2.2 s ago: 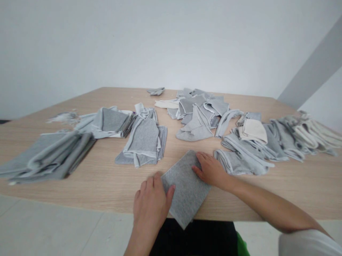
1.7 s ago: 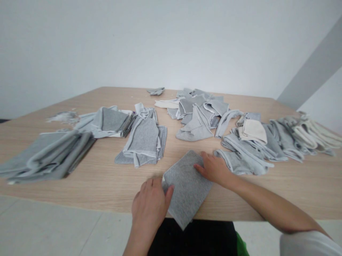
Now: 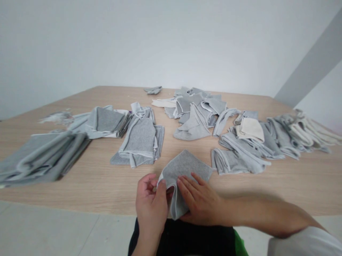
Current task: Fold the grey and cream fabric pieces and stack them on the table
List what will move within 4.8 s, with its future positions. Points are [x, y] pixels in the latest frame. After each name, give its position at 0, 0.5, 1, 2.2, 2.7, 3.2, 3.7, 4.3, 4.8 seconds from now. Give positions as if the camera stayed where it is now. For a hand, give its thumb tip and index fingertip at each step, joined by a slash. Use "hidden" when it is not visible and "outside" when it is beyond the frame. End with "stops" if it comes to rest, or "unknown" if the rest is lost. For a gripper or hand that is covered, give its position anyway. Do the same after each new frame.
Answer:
small grey fabric piece: [180, 178] [179, 180] [182, 174] [182, 171] [180, 174] [181, 175] [183, 174] [194, 175] [199, 175]
left hand: [164, 178]/[155, 175] [155, 187]/[155, 180] [163, 179]/[153, 166] [174, 181]/[166, 168] [166, 172]/[152, 164] [170, 171]/[161, 175] [169, 171]/[170, 170] [191, 185]/[198, 183] [200, 189]/[207, 184]
right hand: [178, 221]/[176, 184] [190, 212]/[180, 196] [196, 179]/[199, 188] [185, 199]/[183, 177] [184, 210]/[181, 183] [183, 203]/[185, 175] [183, 203]/[184, 176] [201, 167]/[199, 152] unknown

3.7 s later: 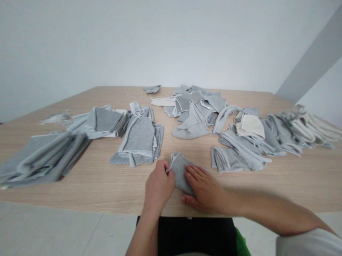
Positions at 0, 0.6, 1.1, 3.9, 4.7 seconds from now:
small grey fabric piece: [182, 173] [193, 174] [198, 173] [251, 127] [257, 126]
left hand: [168, 170]/[169, 169] [190, 184]/[197, 181] [198, 188]/[206, 183] [190, 184]/[183, 172] [190, 184]/[185, 173]
right hand: [183, 201]/[183, 175] [200, 165]/[198, 151] unknown

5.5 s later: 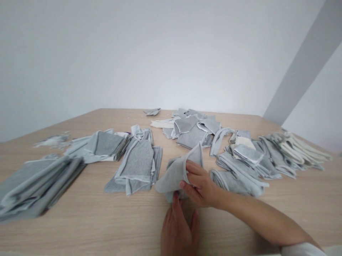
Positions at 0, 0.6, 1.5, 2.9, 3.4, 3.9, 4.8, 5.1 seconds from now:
long grey fabric piece: [179, 174] [185, 186] [223, 180] [174, 217] [171, 201] [185, 220] [195, 229] [194, 232]
left hand: [191, 212]/[178, 194] [186, 209]/[154, 198] [169, 232]/[169, 216] unknown
right hand: [183, 183]/[184, 189] [212, 157]/[204, 170] [266, 139]/[243, 126] [228, 168]/[213, 151] [223, 142]/[226, 150] [195, 160]/[193, 169] [183, 184]/[183, 192] [184, 213]/[179, 177]

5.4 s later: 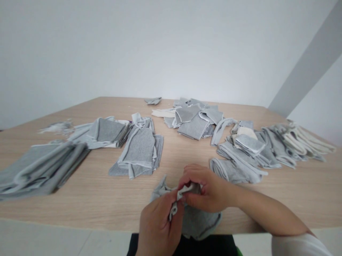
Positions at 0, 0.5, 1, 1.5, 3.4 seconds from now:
long grey fabric piece: [193, 213] [193, 215] [193, 215] [194, 214] [212, 205]
left hand: [180, 201]/[184, 195] [175, 197]/[177, 194] [178, 196]/[178, 191] [170, 196]/[163, 201] [173, 222]/[177, 212]
right hand: [182, 201]/[180, 193] [184, 195]/[182, 196] [183, 188]/[190, 197] [185, 180]/[192, 190] [233, 165]/[224, 162]

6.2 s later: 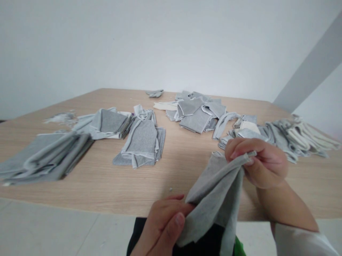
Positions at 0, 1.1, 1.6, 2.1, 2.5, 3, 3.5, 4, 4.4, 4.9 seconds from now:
long grey fabric piece: [216, 199] [199, 190] [199, 189] [202, 188] [202, 188] [205, 187] [206, 183] [204, 184] [210, 199] [216, 177]
left hand: [179, 215]/[194, 207] [171, 186]/[168, 191] [168, 186]/[164, 184] [171, 190]/[174, 190] [166, 193]/[172, 188] [160, 191]/[162, 186] [168, 190]/[173, 189] [163, 184]/[167, 176] unknown
right hand: [244, 162]/[235, 158] [214, 179]/[207, 175] [217, 174]/[209, 171] [217, 171]/[211, 168] [220, 167]/[214, 165] [225, 157]/[219, 157] [223, 154]/[217, 154] [226, 149]/[219, 149] [227, 143]/[222, 142] [232, 138]/[226, 139]

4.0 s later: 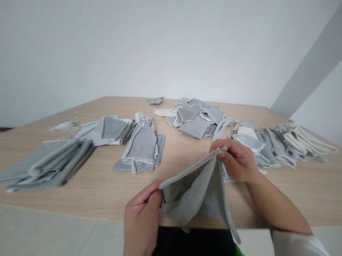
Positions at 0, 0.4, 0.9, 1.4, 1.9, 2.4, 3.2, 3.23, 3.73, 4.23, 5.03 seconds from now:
long grey fabric piece: [199, 188] [204, 202] [209, 181] [209, 178] [209, 179] [210, 179] [205, 181] [205, 181] [203, 181] [202, 183] [199, 194]
right hand: [218, 154]/[212, 154] [219, 148]/[214, 148] [224, 144]/[219, 145] [222, 146]/[217, 146] [223, 141]/[218, 143] [223, 141]/[218, 142] [219, 144]/[213, 145] [219, 143]/[213, 144] [215, 146]/[211, 147] [214, 147]/[210, 149] [228, 146]/[221, 147]

